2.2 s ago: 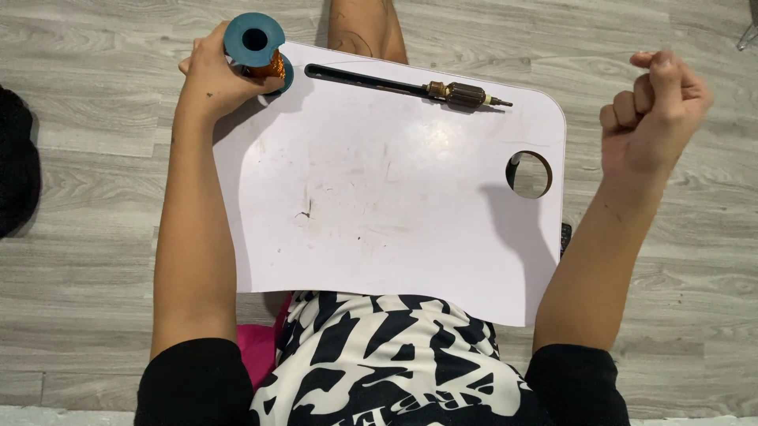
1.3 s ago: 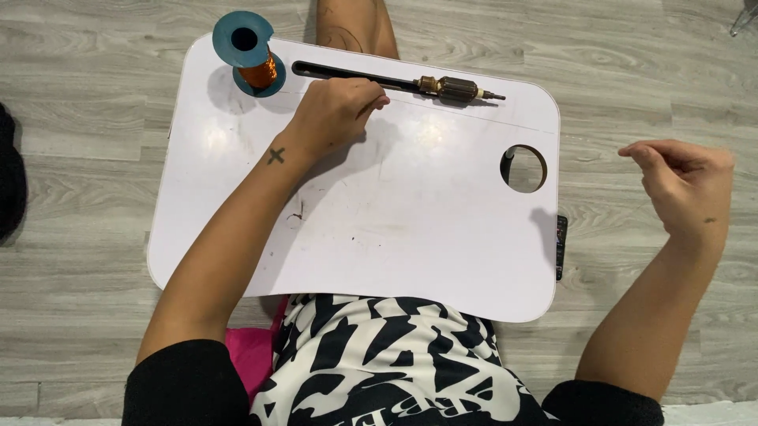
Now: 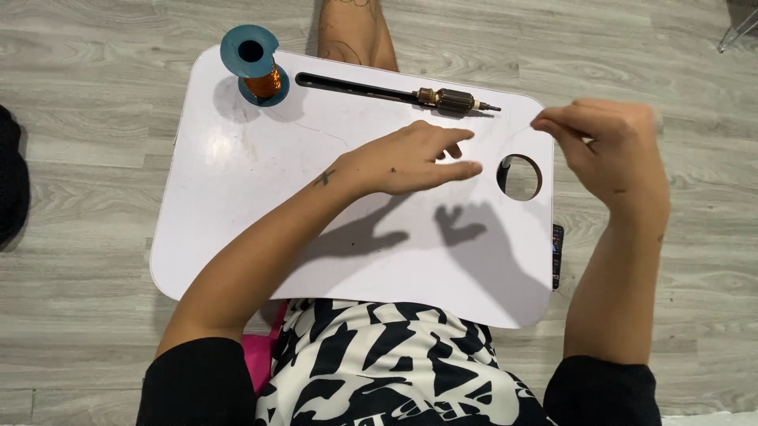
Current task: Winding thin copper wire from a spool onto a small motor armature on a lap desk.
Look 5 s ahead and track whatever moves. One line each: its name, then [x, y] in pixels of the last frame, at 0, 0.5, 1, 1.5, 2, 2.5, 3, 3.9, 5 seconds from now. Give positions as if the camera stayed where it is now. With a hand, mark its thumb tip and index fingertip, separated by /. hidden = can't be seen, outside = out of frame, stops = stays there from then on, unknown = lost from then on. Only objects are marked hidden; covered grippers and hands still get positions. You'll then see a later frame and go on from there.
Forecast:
thin copper wire strand: [326, 134] [439, 130] [410, 145] [406, 154] [401, 151] [394, 137] [392, 122] [528, 72] [428, 150]
left hand: [473, 171]/[465, 139] [433, 137]/[443, 136] [400, 141]/[408, 160] [394, 155]/[404, 170] [379, 141]/[389, 157] [367, 124]/[363, 137] [364, 112]/[362, 125] [416, 156]/[420, 172] [415, 147]/[430, 106]
right hand: [540, 123]/[539, 118] [445, 120]/[444, 124] [415, 140]/[404, 105] [410, 155]/[403, 106] [415, 159]/[407, 117] [425, 157]/[424, 113] [448, 141]/[459, 72] [516, 94]/[503, 93] [448, 150]/[432, 145]

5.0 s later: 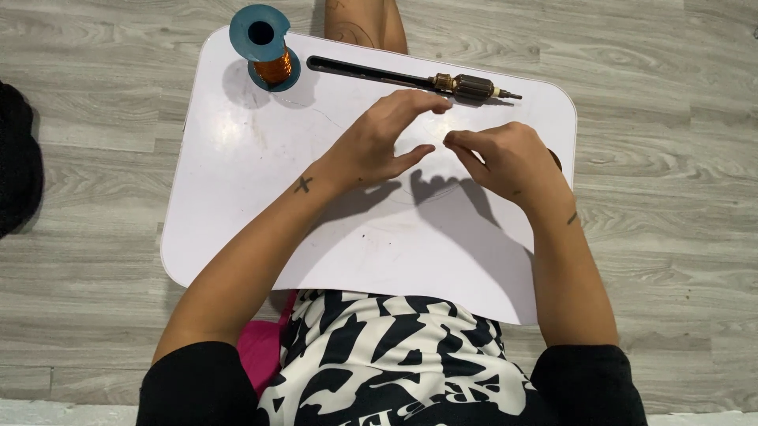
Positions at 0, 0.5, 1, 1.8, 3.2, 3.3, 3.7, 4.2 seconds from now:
small motor armature: [473, 88] [473, 88] [473, 88] [473, 88] [329, 111] [320, 126] [361, 152] [337, 162]
thin copper wire strand: [443, 143] [432, 155] [440, 163] [499, 145] [472, 128] [472, 128] [469, 133] [511, 135]
left hand: [429, 140]/[448, 97] [422, 157]/[450, 131] [414, 160]/[432, 126] [416, 120]/[417, 107] [333, 106]/[327, 92] [321, 107]/[321, 94] [364, 162]/[356, 149] [228, 10]/outside
right hand: [464, 143]/[448, 138] [449, 156]/[443, 158] [466, 157]/[452, 154] [609, 137]/[605, 135] [615, 124]/[609, 116] [615, 125]/[609, 115] [591, 121]/[588, 114] [577, 113]/[573, 106]

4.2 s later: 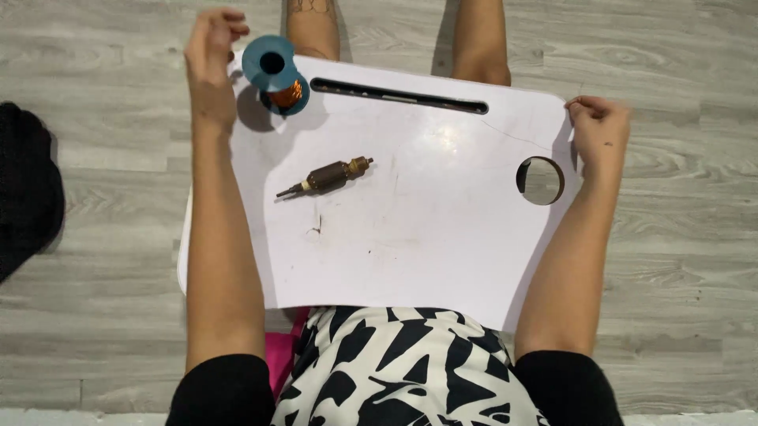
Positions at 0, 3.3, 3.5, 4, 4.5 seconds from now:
small motor armature: [327, 178] [327, 178] [327, 178] [329, 145] [338, 146]
thin copper wire strand: [509, 135] hidden [431, 181] [367, 179] [361, 198]
left hand: [217, 29]/[243, 16] [349, 159]/[351, 118] [345, 182]/[337, 130] [343, 147]/[338, 129] [358, 146]/[363, 126]
right hand: [576, 111]/[571, 104] [667, 227]/[659, 219] [473, 182]/[453, 175] [399, 151]/[393, 149] [396, 156]/[389, 158]

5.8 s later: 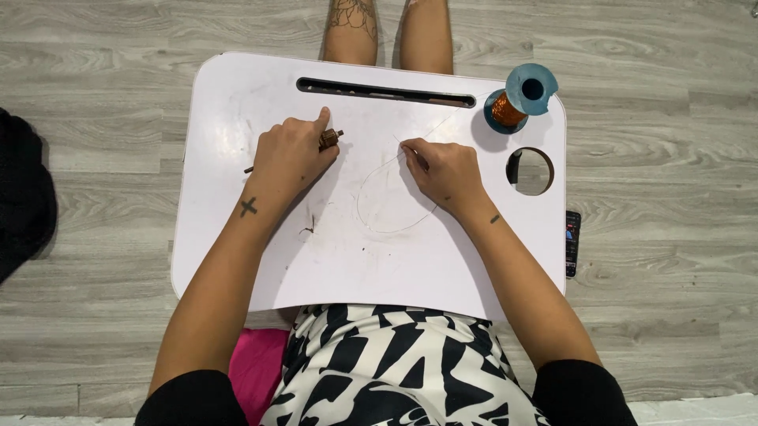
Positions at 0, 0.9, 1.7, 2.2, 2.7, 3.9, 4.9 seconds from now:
small motor armature: [322, 142] [389, 188] [391, 139] [352, 139] [369, 154] [376, 136] [388, 147]
thin copper wire strand: [365, 183] [429, 138] [428, 212] [399, 154] [404, 164] [427, 122] [432, 121]
left hand: [333, 151]/[324, 114] [386, 197]/[393, 186] [424, 153]/[415, 154] [341, 101]/[370, 101] [359, 138]/[371, 116] [367, 154]/[386, 119] [381, 164]/[399, 123]
right hand: [411, 149]/[407, 146] [491, 120]/[474, 115] [340, 272]/[339, 291] [398, 162]/[386, 167] [412, 147]/[403, 158] [403, 151]/[402, 146] [405, 151]/[402, 145]

